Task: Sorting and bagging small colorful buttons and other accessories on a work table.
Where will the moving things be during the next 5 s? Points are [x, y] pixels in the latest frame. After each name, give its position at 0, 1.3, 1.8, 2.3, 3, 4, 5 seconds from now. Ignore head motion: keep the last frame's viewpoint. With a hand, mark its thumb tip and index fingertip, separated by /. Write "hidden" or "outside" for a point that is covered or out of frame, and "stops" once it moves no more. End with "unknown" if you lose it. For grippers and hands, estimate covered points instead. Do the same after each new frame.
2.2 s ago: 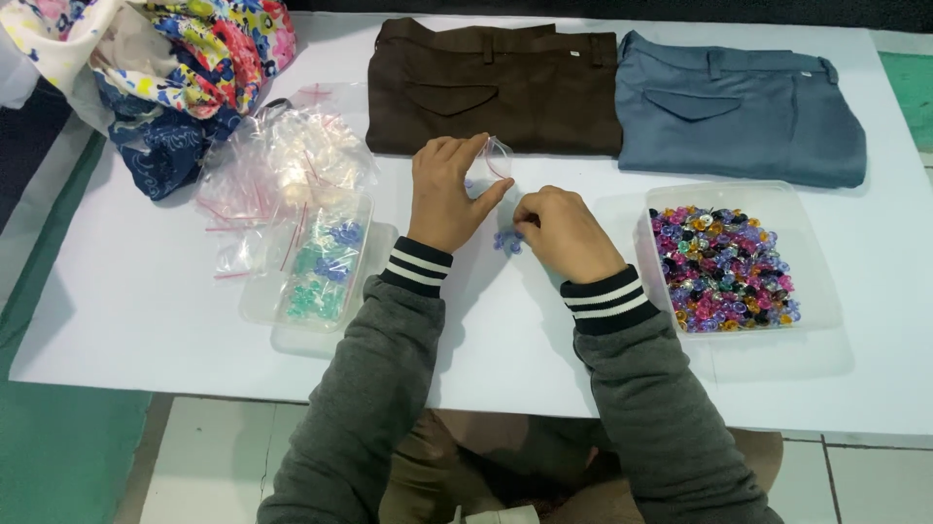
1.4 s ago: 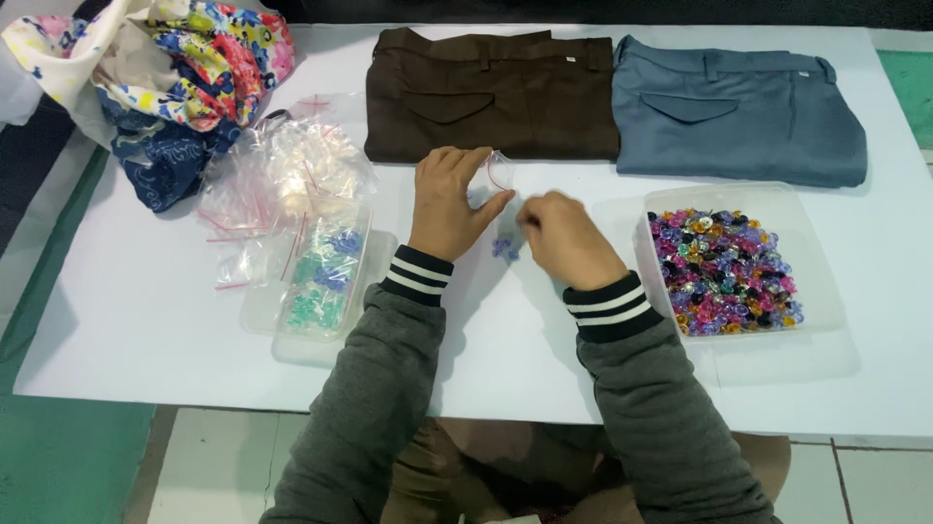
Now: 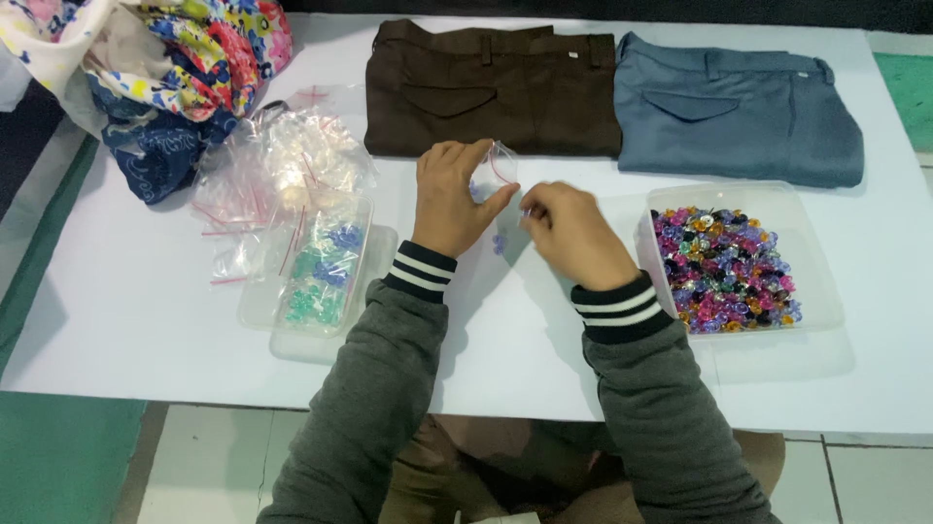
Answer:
small clear zip bag: [494, 172] [503, 176] [511, 188] [520, 218] [516, 209] [508, 212] [319, 283]
bunch of blue buttons: [522, 215] [487, 189] [502, 200] [521, 231] [525, 208] [515, 218] [333, 288]
left hand: [513, 190]/[492, 147] [520, 194]/[503, 146] [534, 203]/[519, 150] [524, 195]/[521, 192] [494, 204]/[485, 212] [488, 183]/[479, 196] [274, 276]/[269, 279]
right hand: [529, 219]/[523, 207] [538, 185]/[535, 173] [531, 184]/[535, 177] [532, 181]/[527, 188] [536, 208]/[525, 199] [496, 222]/[508, 162] [319, 275]/[320, 267]

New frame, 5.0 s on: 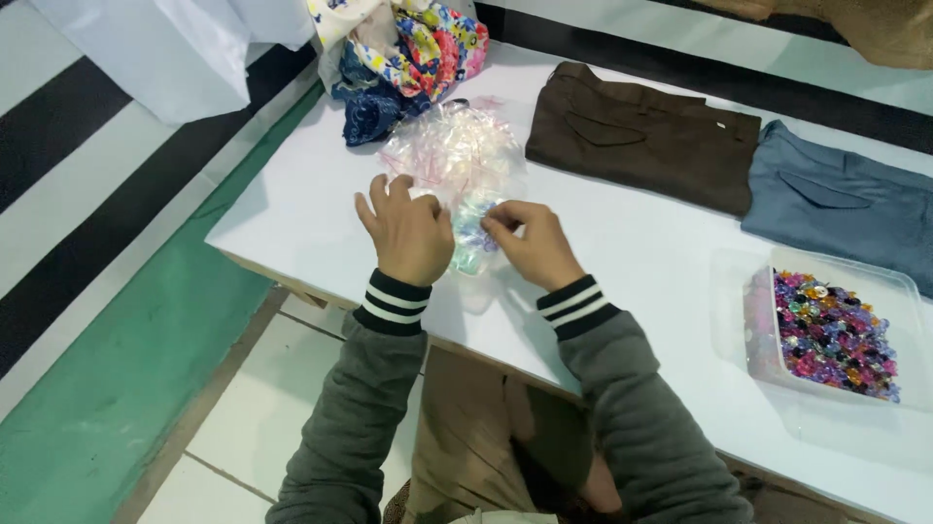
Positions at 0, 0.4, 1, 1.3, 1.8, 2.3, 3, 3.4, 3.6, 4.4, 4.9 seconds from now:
small clear zip bag: [475, 233] [465, 245] [472, 250] stops
bunch of blue buttons: [485, 240] [486, 246] [487, 255] stops
left hand: [444, 216]/[438, 218] [436, 237]/[427, 234] [523, 235]/[511, 230] [606, 293]/[615, 265] [725, 286]/[744, 277] [792, 268]/[836, 262] [840, 357]/[849, 334] [821, 337]/[824, 328] [820, 316]/[843, 313] [813, 291]/[818, 310] [822, 299]/[847, 307]
right hand: [483, 224]/[484, 220] [474, 244]/[479, 240] [587, 245]/[594, 230] [634, 275]/[643, 254] [716, 354]/[717, 344] [824, 326]/[797, 335] [855, 353]/[849, 330] [906, 345]/[905, 303] [895, 347]/[887, 321] [834, 346]/[840, 331] [874, 339]/[858, 309]

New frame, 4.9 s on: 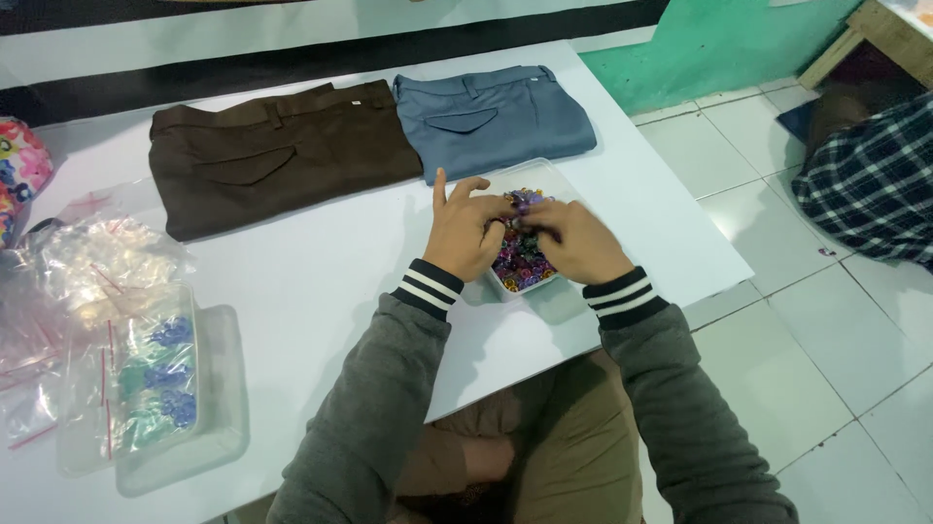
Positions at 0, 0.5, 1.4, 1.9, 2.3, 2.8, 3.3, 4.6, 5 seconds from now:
left hand: [496, 222]/[515, 215] [491, 224]/[509, 209] [482, 217]/[496, 202] [496, 199]/[501, 184] [483, 192]/[485, 185] [474, 190]/[478, 180] [482, 196]/[486, 186] [350, 237]/[353, 228] [328, 260]/[329, 248]
right hand: [543, 228]/[523, 211] [543, 209]/[520, 191] [521, 206]/[511, 202] [509, 191]/[504, 170] [512, 204]/[506, 192] [503, 211]/[497, 200] [500, 220]/[489, 206] [364, 216]/[351, 212] [351, 238]/[342, 236]

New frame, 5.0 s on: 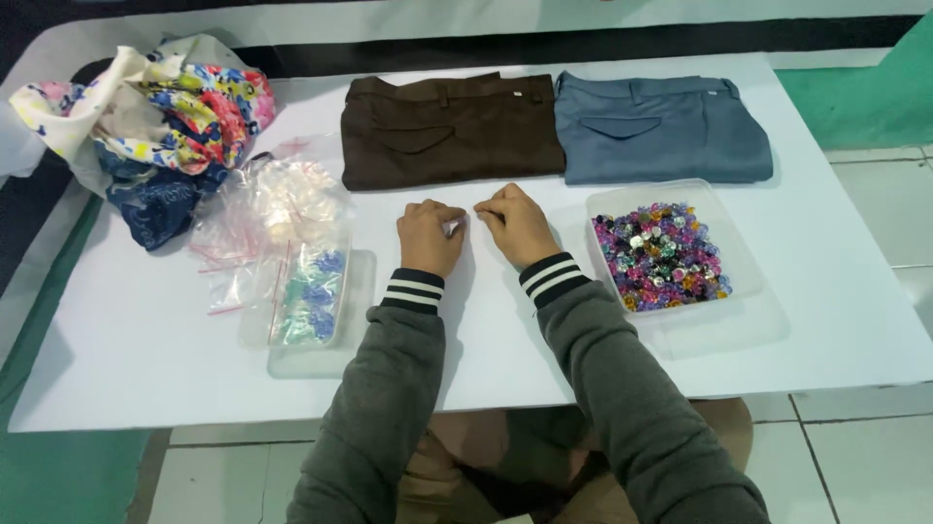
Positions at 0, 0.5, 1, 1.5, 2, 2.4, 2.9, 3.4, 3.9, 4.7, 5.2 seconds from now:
pair of lavender buttons: [450, 227] [450, 224] [466, 216] stops
left hand: [458, 228]/[461, 216] [461, 222]/[463, 214] [443, 227]/[445, 203] [471, 276]/[436, 243] [624, 280]/[632, 253] [657, 258]/[682, 248] [675, 251]/[689, 248] [642, 210]/[669, 208] [618, 213]/[645, 210] [618, 212]/[638, 210] [620, 211]/[636, 210]
right hand: [484, 211]/[476, 208] [483, 214]/[477, 207] [504, 205]/[493, 195] [506, 272]/[502, 243] [526, 330]/[531, 308] [529, 343]/[532, 339] [524, 338]/[528, 331] [593, 347]/[584, 341] [670, 226]/[649, 223] [643, 239]/[628, 233] [645, 228]/[639, 213]

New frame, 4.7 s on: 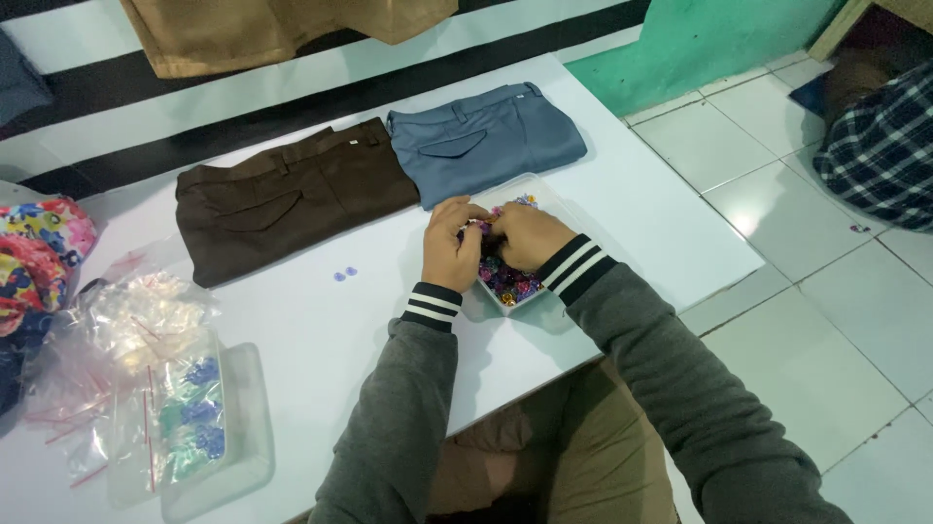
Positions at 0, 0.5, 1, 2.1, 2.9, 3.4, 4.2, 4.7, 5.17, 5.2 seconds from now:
right hand: [506, 242]/[494, 240] [504, 232]/[497, 220] [520, 203]/[511, 196] [530, 236]/[516, 224] [505, 252]/[493, 244] [516, 225]/[505, 212] [509, 247]/[500, 240] [499, 248]/[496, 245] [520, 219]/[506, 204] [522, 215]/[508, 201]

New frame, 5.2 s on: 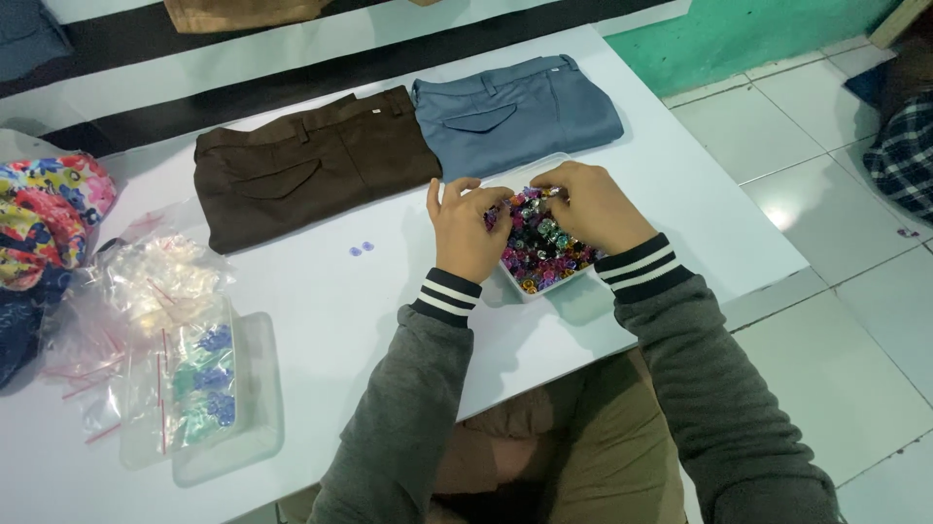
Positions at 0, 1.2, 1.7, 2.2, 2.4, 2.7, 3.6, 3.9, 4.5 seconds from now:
left hand: [504, 211]/[512, 197] [505, 210]/[512, 196] [508, 216]/[515, 199] [502, 215]/[511, 199] [509, 213]/[517, 195] [518, 215]/[521, 193] [524, 215]/[524, 199] [519, 213]/[522, 198] [520, 208]/[519, 195]
right hand: [551, 200]/[537, 184] [545, 191]/[541, 186] [548, 188]/[540, 186] [533, 204]/[525, 199] [534, 201]/[529, 197] [530, 199]/[523, 210] [555, 202]/[543, 185] [536, 210]/[525, 192] [534, 199]/[526, 192]

